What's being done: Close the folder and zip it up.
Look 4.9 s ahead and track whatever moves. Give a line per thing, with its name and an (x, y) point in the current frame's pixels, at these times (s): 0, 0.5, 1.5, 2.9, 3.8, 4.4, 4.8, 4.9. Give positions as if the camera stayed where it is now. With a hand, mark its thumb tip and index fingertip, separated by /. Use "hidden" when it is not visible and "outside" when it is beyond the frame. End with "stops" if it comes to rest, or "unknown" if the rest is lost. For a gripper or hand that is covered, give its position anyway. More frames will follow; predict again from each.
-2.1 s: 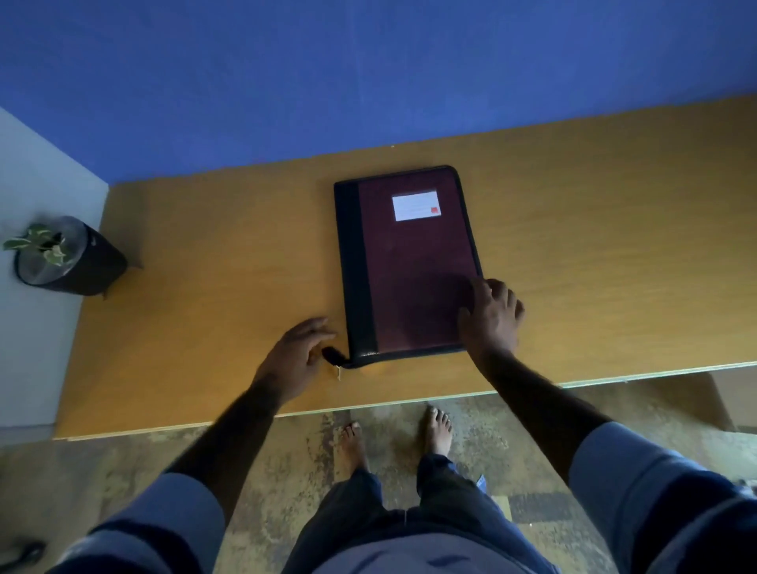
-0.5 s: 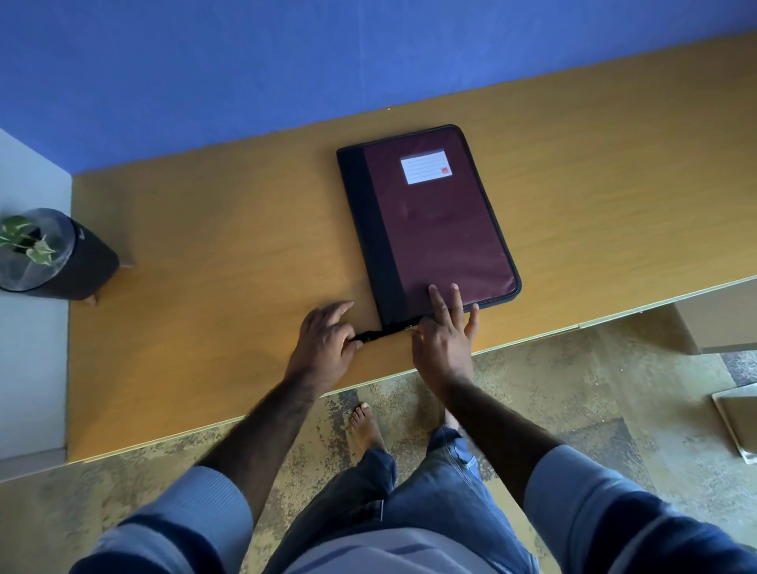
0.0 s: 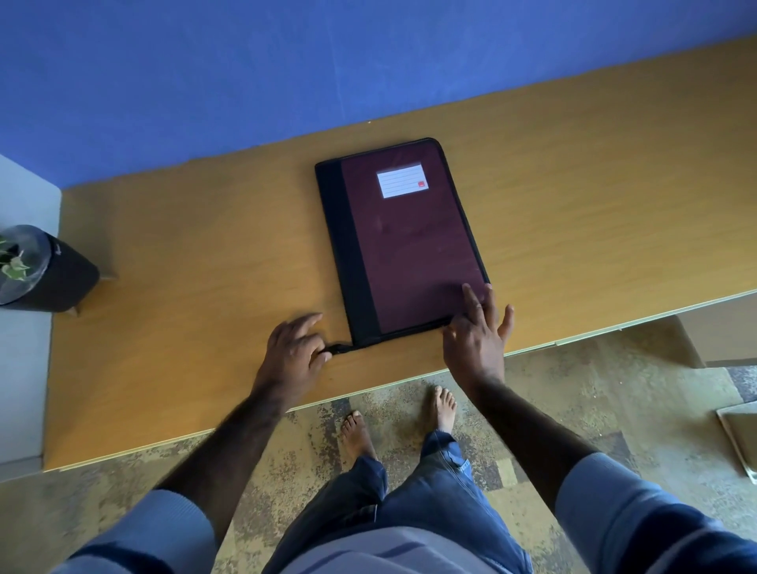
left hand: (326, 358)/(317, 359) (343, 338)/(333, 316) (484, 317)/(489, 266) (490, 305)/(481, 299) (478, 312)/(479, 309) (447, 249)/(434, 237) (415, 159)/(395, 134) (414, 155)/(396, 135)
right hand: (453, 333)/(456, 341) (501, 311)/(503, 319) (504, 313)/(504, 319) (501, 273)/(507, 281) (466, 181)/(465, 179) (465, 167)/(459, 172) (462, 165)/(458, 170) (464, 159)/(460, 165)

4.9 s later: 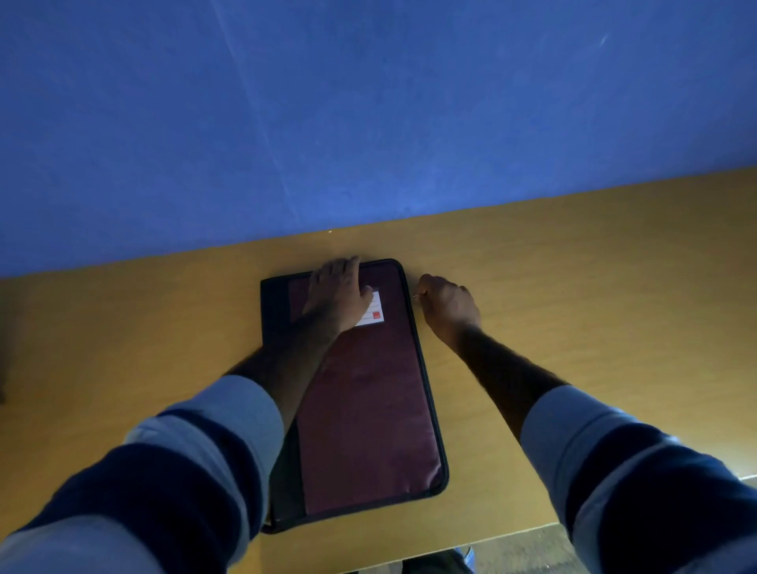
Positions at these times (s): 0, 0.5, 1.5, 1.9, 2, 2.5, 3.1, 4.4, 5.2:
maroon zip folder with black spine: (349, 386) (350, 384) (353, 385) (352, 382) (354, 382) (349, 382) (349, 381) (347, 339) (343, 335)
left hand: (370, 286)/(354, 257) (366, 279)/(358, 263) (376, 252)/(370, 253) (329, 260)/(321, 264) (313, 262)/(306, 265) (263, 275)/(259, 275) (257, 279)/(261, 287) (272, 347)/(261, 339) (271, 340)/(261, 333)
right hand: (427, 290)/(423, 295) (410, 256)/(407, 260) (393, 266)/(395, 270) (399, 260)/(397, 260) (398, 261)/(397, 259) (397, 260)/(396, 260) (402, 286)/(401, 261) (411, 332)/(416, 303) (405, 325)/(412, 299)

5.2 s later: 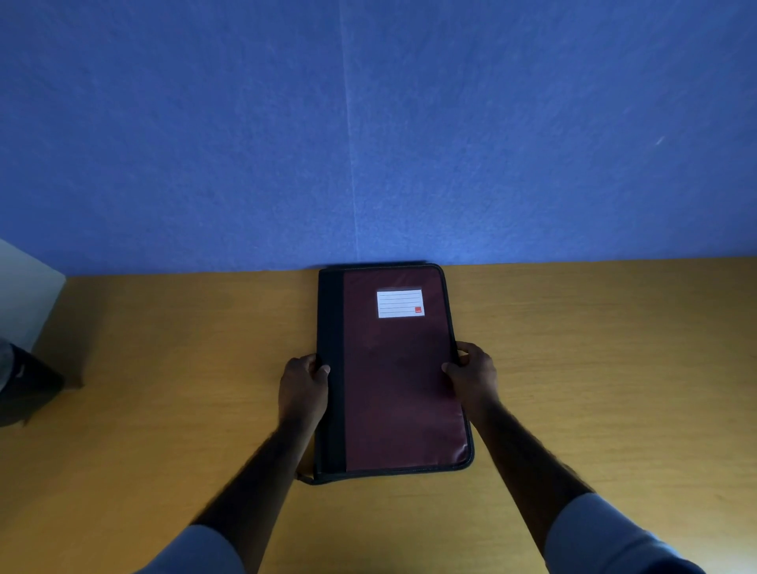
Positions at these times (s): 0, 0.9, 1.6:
left hand: (324, 364)/(313, 356) (342, 385)/(322, 353) (366, 429)/(346, 384)
right hand: (447, 366)/(455, 343) (436, 385)/(457, 356) (407, 430)/(430, 395)

